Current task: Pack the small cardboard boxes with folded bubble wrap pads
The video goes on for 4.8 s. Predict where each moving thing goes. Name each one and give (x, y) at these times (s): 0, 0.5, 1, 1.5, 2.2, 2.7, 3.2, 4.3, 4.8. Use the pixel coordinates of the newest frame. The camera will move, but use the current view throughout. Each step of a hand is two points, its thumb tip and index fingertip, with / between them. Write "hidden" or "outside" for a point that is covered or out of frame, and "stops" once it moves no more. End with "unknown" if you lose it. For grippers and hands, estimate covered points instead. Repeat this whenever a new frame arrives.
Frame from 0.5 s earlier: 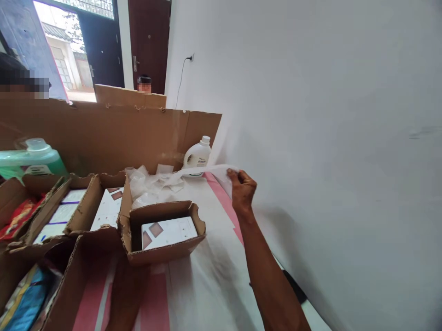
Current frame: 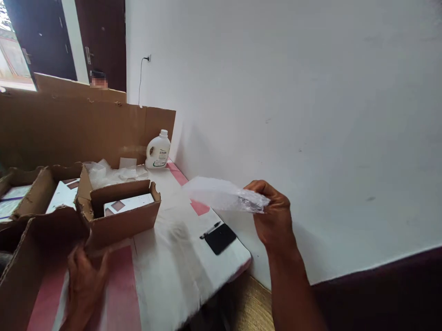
large bubble wrap sheet: (211, 196) (182, 274) (153, 290) (117, 291) (123, 304) (117, 295) (113, 301) (112, 310) (113, 306)
right hand: (240, 193)/(251, 200) (201, 267)/(228, 270) (187, 259)/(188, 266) (176, 232)/(174, 249) (161, 235)/(164, 234) (83, 313)/(97, 268) outside/(161, 272) (178, 273)/(184, 287) (173, 271)/(181, 283)

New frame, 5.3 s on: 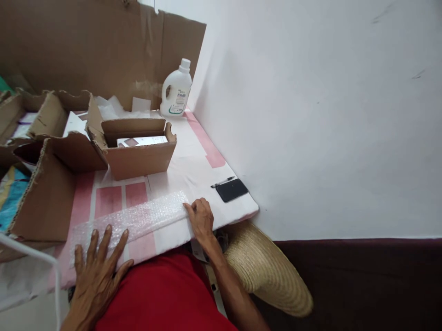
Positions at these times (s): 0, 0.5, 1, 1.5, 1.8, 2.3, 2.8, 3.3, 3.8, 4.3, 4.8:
large bubble wrap sheet: (130, 225) (132, 222) (133, 219) (135, 222) (139, 222) (167, 205) stops
left hand: (125, 257)/(125, 234) (126, 256)/(127, 234) (124, 256)/(124, 233) (86, 255)/(75, 268) (93, 252)/(87, 257) (174, 215)/(170, 218) (175, 222)/(174, 224) (168, 217)/(171, 214) (169, 216)/(169, 217) (171, 218)/(172, 220) (173, 219)/(173, 221)
right hand: (187, 202)/(191, 209) (153, 249)/(162, 216) (127, 265)/(127, 239) (135, 256)/(133, 236) (141, 249)/(136, 237) (148, 251)/(141, 246) (151, 253)/(148, 253) (192, 214)/(187, 208) stops

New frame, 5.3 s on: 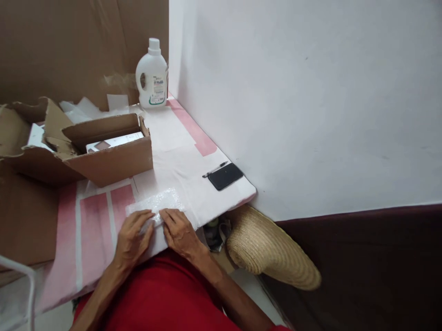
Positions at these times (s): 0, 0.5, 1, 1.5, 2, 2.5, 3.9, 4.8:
small cardboard box holding a white carton: (110, 150) (110, 150) (110, 150) (110, 150) (110, 150) (110, 150) (119, 151) (186, 124)
large bubble wrap sheet: (154, 206) (152, 213) (167, 201) (164, 202) (169, 206) (156, 174) (189, 94) (189, 94)
left hand: (149, 222)/(153, 214) (141, 219)/(130, 214) (164, 213)/(167, 204) (167, 221)/(171, 205) (157, 209)/(151, 196) (106, 161)/(110, 150) (102, 177)/(94, 169) (171, 129)/(163, 122)
right hand: (164, 224)/(157, 213) (149, 243)/(155, 222) (169, 215)/(166, 217) (176, 210)/(174, 198) (177, 207)/(171, 194) (139, 163)/(139, 165) (159, 147)/(153, 145) (204, 135)/(208, 127)

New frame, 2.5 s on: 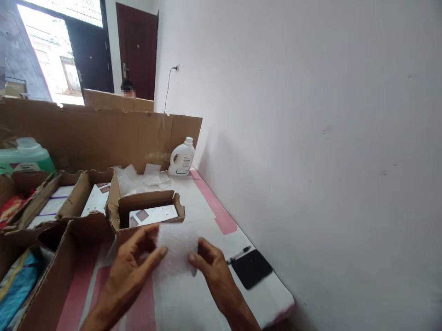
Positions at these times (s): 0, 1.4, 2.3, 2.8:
small cardboard box holding a white carton: (150, 212) (154, 218) (215, 204) (217, 193)
large bubble wrap sheet: (178, 248) (215, 176) stops
left hand: (165, 247)/(163, 230) (135, 245)/(127, 232) (203, 208)/(194, 197) (211, 196)/(199, 184)
right hand: (188, 252)/(184, 250) (193, 226)/(183, 218) (236, 224)/(237, 214) unknown

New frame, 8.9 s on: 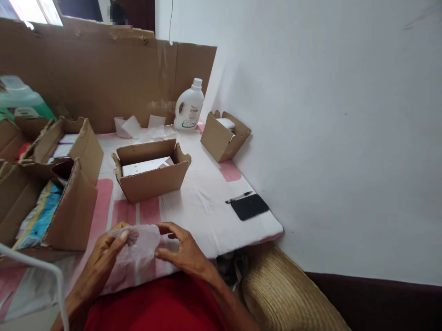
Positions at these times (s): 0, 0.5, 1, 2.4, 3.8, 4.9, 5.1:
smaller bubble wrap sheet: (138, 253) (130, 258) (152, 243) (156, 239) (154, 239) (157, 232) (157, 231)
left hand: (128, 234)/(132, 244) (118, 244)/(119, 247) (130, 232)/(125, 223) (154, 245)/(139, 217) (128, 251)/(126, 249) (139, 262)/(146, 249) (133, 262)/(140, 252)
right hand: (156, 254)/(155, 228) (168, 235)/(161, 226) (182, 219)/(187, 230) (171, 195)/(178, 179) (186, 232)/(187, 242) (151, 262)/(153, 261) (152, 260)/(156, 259)

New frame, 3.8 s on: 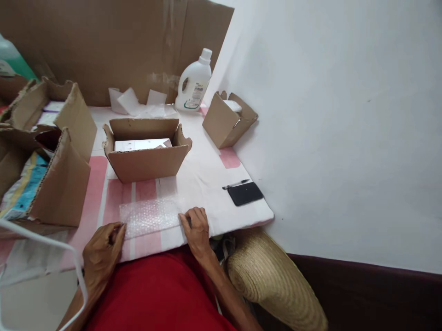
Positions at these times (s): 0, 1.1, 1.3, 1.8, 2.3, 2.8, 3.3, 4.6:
smaller bubble wrap sheet: (151, 218) (154, 212) (154, 211) (155, 214) (150, 220) (147, 224) (150, 222) (160, 143)
left hand: (124, 229)/(122, 227) (135, 239)/(142, 227) (129, 239)/(136, 230) (152, 248)/(155, 239) (140, 238)/(134, 242) (137, 239)/(136, 222) (137, 241)/(144, 233) (131, 177)/(123, 145)
right hand: (183, 213)/(184, 222) (147, 239)/(149, 238) (148, 238)/(152, 237) (156, 240)/(156, 245) (165, 237)/(163, 246) (164, 238)/(163, 244) (162, 237)/(160, 229) (181, 158)/(169, 153)

